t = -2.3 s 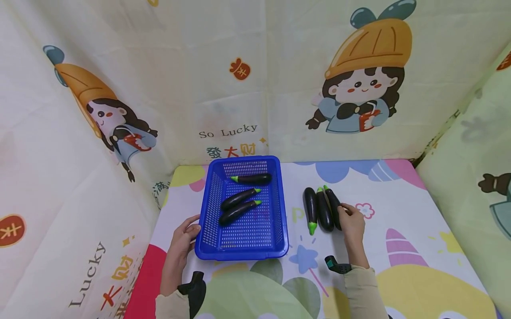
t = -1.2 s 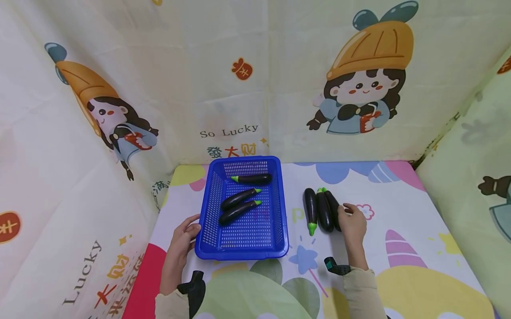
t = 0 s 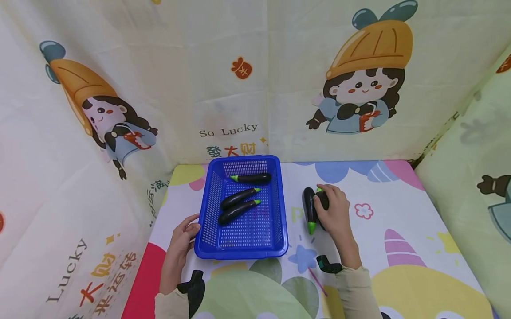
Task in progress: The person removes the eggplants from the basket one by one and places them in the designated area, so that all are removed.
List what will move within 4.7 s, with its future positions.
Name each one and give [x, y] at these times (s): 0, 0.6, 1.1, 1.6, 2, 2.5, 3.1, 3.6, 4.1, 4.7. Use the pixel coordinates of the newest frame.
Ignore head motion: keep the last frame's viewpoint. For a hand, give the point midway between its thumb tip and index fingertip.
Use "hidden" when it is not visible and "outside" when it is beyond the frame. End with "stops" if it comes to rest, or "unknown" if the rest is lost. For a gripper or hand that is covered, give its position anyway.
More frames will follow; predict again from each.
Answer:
right hand: [318, 193] [287, 192] [262, 193] [245, 197] [240, 199] [240, 205] [241, 210] stops

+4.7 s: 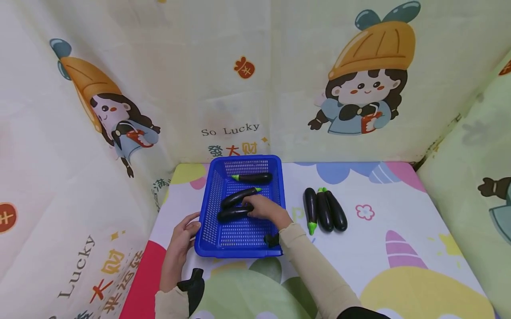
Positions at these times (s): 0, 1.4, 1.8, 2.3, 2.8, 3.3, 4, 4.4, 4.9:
dark purple eggplant: [236, 213] [253, 181] [268, 177] [289, 175] [315, 179] [334, 183] [347, 189] [348, 194] [348, 198]
right hand: [244, 212] [259, 192] [273, 190] [293, 188] [320, 193] [341, 196] [358, 200] [358, 205] [357, 210]

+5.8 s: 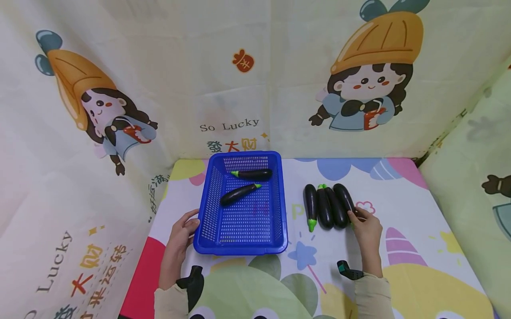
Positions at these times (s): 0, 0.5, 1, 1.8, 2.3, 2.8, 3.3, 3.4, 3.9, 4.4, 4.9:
right hand: [355, 212] [354, 213] [359, 209] [341, 193] [317, 185] [293, 177] [268, 174] [264, 174] [248, 178] [241, 182] [235, 186]

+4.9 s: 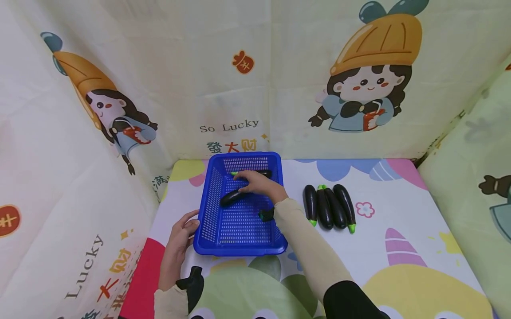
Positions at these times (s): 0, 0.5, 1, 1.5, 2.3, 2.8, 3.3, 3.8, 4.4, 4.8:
dark purple eggplant: [236, 196] [236, 194] [237, 194] [237, 190] [234, 183] [236, 179] [244, 174] [256, 168] [280, 163] [301, 167]
right hand: [235, 186] [237, 191] [237, 193] [238, 188] [235, 183] [237, 178] [246, 173] [260, 169] [284, 167] [306, 170]

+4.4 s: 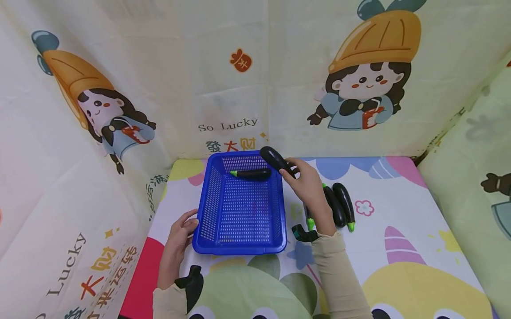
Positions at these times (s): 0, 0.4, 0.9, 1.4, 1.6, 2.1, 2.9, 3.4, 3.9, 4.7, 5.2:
dark purple eggplant: [278, 162] [300, 166] [328, 170] [349, 178] [356, 182] [359, 194] [357, 199] stops
right hand: [282, 166] [305, 168] [334, 175] [357, 183] [364, 188] [368, 199] [365, 203] [364, 203] [364, 203] [351, 190] [317, 182]

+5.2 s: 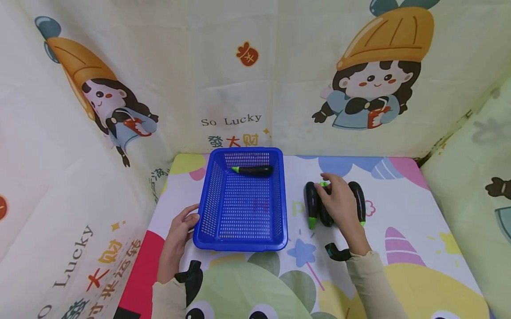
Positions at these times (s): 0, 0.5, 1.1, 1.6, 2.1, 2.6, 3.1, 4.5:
right hand: [320, 181] [291, 172] [263, 178] [257, 172] [253, 169] [255, 169] [256, 173] [252, 176]

